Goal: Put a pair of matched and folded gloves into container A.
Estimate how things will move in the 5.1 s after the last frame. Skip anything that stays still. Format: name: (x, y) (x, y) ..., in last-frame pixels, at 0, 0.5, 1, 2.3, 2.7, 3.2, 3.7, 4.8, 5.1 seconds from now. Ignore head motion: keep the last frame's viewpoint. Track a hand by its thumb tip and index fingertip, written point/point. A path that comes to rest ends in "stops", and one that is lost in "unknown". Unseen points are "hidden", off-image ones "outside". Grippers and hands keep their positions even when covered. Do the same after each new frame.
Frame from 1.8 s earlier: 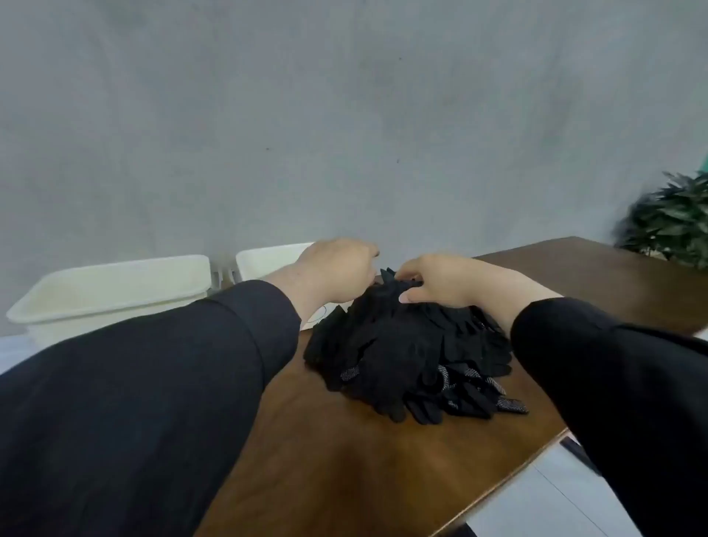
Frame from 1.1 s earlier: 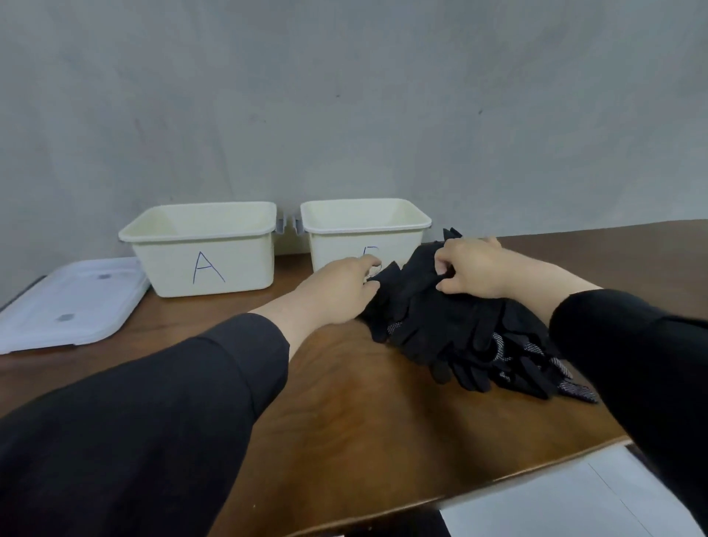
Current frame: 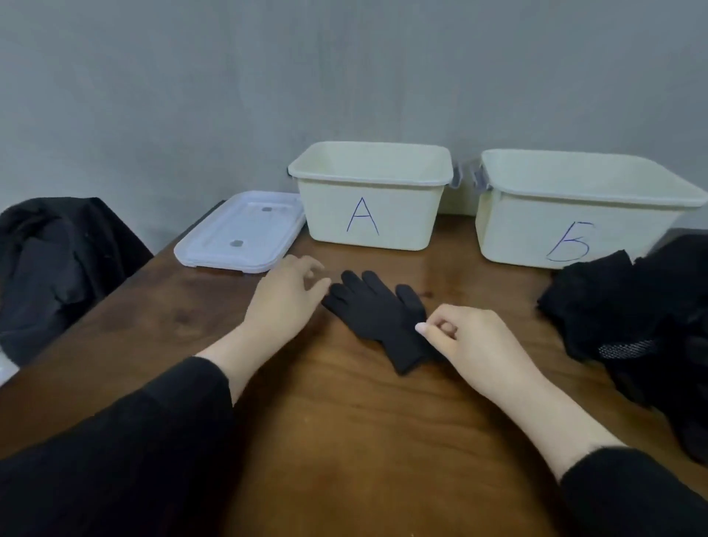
black dotted work glove: hidden hidden hidden (650, 273) (677, 189) (490, 300) (413, 229) (380, 299) (382, 296)
left hand: (326, 278)/(323, 270) (346, 274)/(357, 274) (398, 309)/(383, 326) (537, 322)/(542, 309) (517, 297)/(522, 274) (456, 277)/(471, 289) (323, 247)/(332, 241) (376, 341)/(377, 328) (381, 361)/(390, 324)
right hand: (419, 325)/(428, 337) (395, 346)/(393, 343) (409, 332)/(404, 335) (700, 239)/(706, 238) (689, 154)/(705, 140) (510, 264)/(495, 241) (423, 178)/(421, 187) (389, 353)/(387, 349) (392, 336)/(392, 342)

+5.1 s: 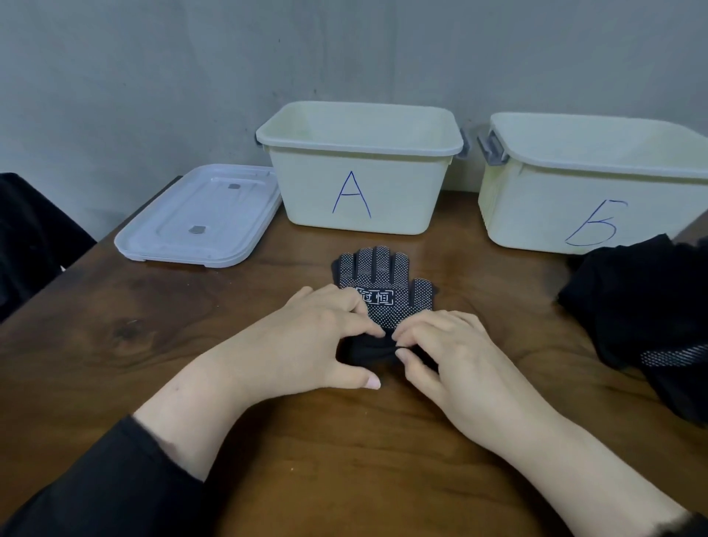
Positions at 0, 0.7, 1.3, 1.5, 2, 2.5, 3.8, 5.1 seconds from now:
black dotted work glove: (378, 321) (387, 309) (385, 305) (382, 306) (380, 303) (385, 297) (380, 290) (393, 304)
left hand: (385, 384)/(391, 332) (371, 317)/(383, 289) (362, 313)/(379, 310) (364, 318)/(377, 308) (370, 330)/(380, 296) (367, 301)/(377, 281) (372, 309)/(376, 258) (349, 281)/(367, 266)
right hand: (398, 351)/(395, 356) (409, 324)/(425, 337) (405, 318)/(391, 317) (402, 344)/(389, 312) (405, 317)/(388, 309) (410, 305)/(402, 292) (390, 322)/(388, 291) (376, 290)/(366, 280)

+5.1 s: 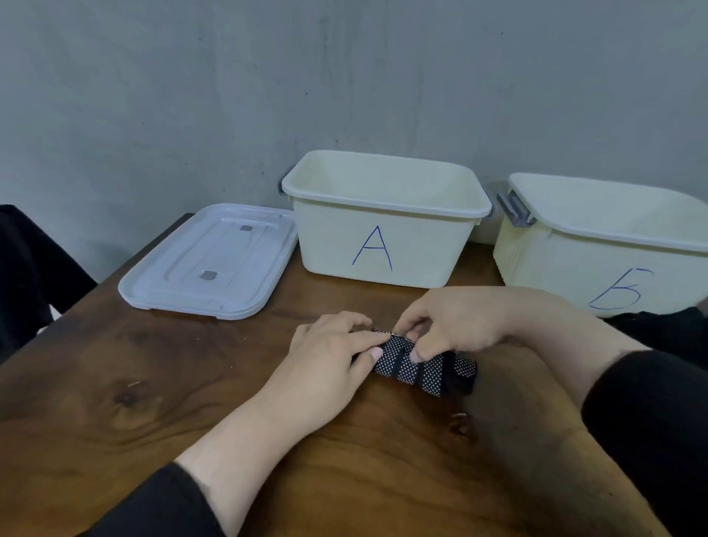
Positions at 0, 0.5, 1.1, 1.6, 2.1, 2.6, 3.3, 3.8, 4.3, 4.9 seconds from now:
black dotted work glove: (420, 368) (409, 357) (392, 151) hidden hidden hidden hidden hidden hidden hidden
black dotted work glove: (418, 365) (408, 355) (392, 149) (339, 205) (339, 205) hidden hidden hidden hidden hidden
black dotted work glove: hidden hidden hidden hidden hidden outside outside outside outside (487, 374)
left hand: (377, 344)/(394, 325) (307, 285)/(319, 283) (298, 233)/(277, 194) (300, 233)/(289, 196) (344, 249)/(352, 241) (520, 365)/(528, 328) (633, 440)/(635, 391) (658, 466)/(667, 425) (577, 405)/(583, 373) (389, 331)/(400, 314)
right hand: (405, 354)/(391, 339) (405, 352)/(408, 348) (394, 141)/(389, 144) (347, 185)/(366, 189) (454, 190)/(439, 223) (554, 385)/(531, 366) outside outside outside (536, 399)/(519, 399)

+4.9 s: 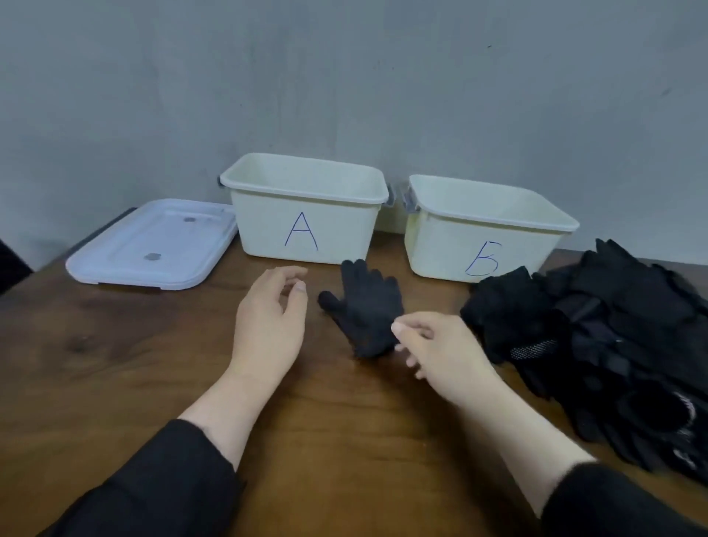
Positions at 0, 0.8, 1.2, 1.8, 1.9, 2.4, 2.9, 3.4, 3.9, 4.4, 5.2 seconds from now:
black dotted work glove: (365, 308) (373, 319) (374, 324) (374, 324) (374, 324) (374, 324) (374, 324) (374, 324) (374, 324) (374, 324) (373, 330)
black dotted work glove: hidden hidden hidden (689, 350) (690, 350) (704, 342) outside (461, 328) (393, 276) (366, 314) (372, 316)
left hand: (294, 281)/(305, 270) (372, 340)/(366, 347) (462, 376)/(462, 353) (520, 385)/(528, 351) (521, 386)/(527, 351) (515, 381)/(521, 347) (506, 363)/(509, 329) (422, 316)/(422, 340) (320, 288)/(332, 276) (316, 299)/(327, 295) (371, 368)/(375, 340)
right hand: (400, 324)/(391, 328) (392, 352)/(383, 357) (549, 318)/(534, 305) outside outside outside outside (474, 280)/(457, 262) (415, 217)/(410, 207) (374, 368)/(364, 361) (390, 365)/(387, 356)

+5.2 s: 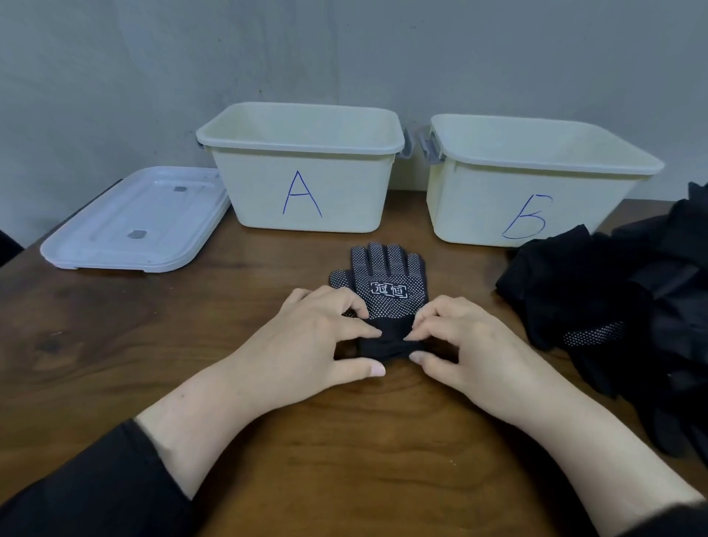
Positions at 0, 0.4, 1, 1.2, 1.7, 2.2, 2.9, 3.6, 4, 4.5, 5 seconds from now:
black dotted work glove: (387, 316) (386, 319) (387, 311) (383, 312) (387, 310) (388, 310) (380, 299) (388, 297) (391, 296) (393, 306) (403, 313)
black dotted work glove: (387, 297) (387, 301) (388, 296) (385, 297) (387, 295) (388, 300) (380, 297) (389, 296) (391, 295) (393, 307) (406, 315)
left hand: (385, 365)/(390, 327) (379, 339)/(378, 342) (372, 321)/(375, 283) (364, 325)/(372, 286) (375, 340)/(381, 294) (369, 320)/(376, 316) (366, 296)/(364, 267) (372, 318)/(375, 273) (371, 303)/(376, 281) (361, 284)/(366, 265) (362, 300)/(378, 283)
right hand: (410, 358)/(406, 346) (405, 349)/(403, 344) (404, 328)/(407, 294) (407, 330)/(397, 314) (404, 341)/(391, 305) (413, 324)/(400, 320) (406, 303)/(394, 299) (403, 323)/(390, 286) (408, 303)/(394, 287) (417, 289)/(405, 292) (385, 304)/(381, 289)

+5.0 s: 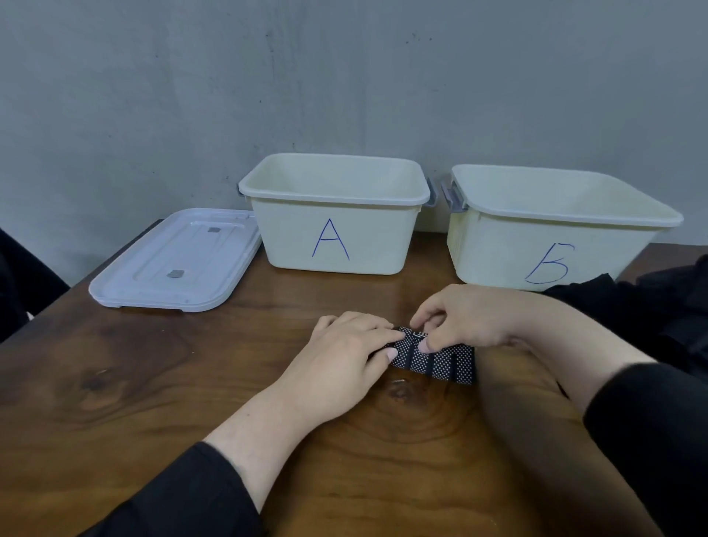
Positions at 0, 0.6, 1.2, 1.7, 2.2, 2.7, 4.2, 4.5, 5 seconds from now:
black dotted work glove: (434, 359) (409, 314) (347, 135) hidden hidden hidden hidden hidden hidden
black dotted work glove: (434, 359) (413, 314) (350, 137) (305, 190) stops
black dotted work glove: hidden hidden hidden hidden hidden hidden outside (696, 317) (484, 241)
left hand: (394, 345)/(407, 327) (300, 274)/(310, 259) (266, 243)/(246, 202) (268, 244)/(250, 211) (291, 248)/(297, 233) (450, 343)/(451, 311) (486, 366)/(489, 336) (502, 351)/(493, 310) (367, 313)/(381, 296)
right hand: (415, 349)/(409, 333) (410, 309)/(400, 307) (349, 131)/(347, 131) (297, 169)/(313, 182) (370, 163)/(362, 180) (494, 366)/(483, 350) outside (693, 176)/outside (536, 196)/(521, 193)

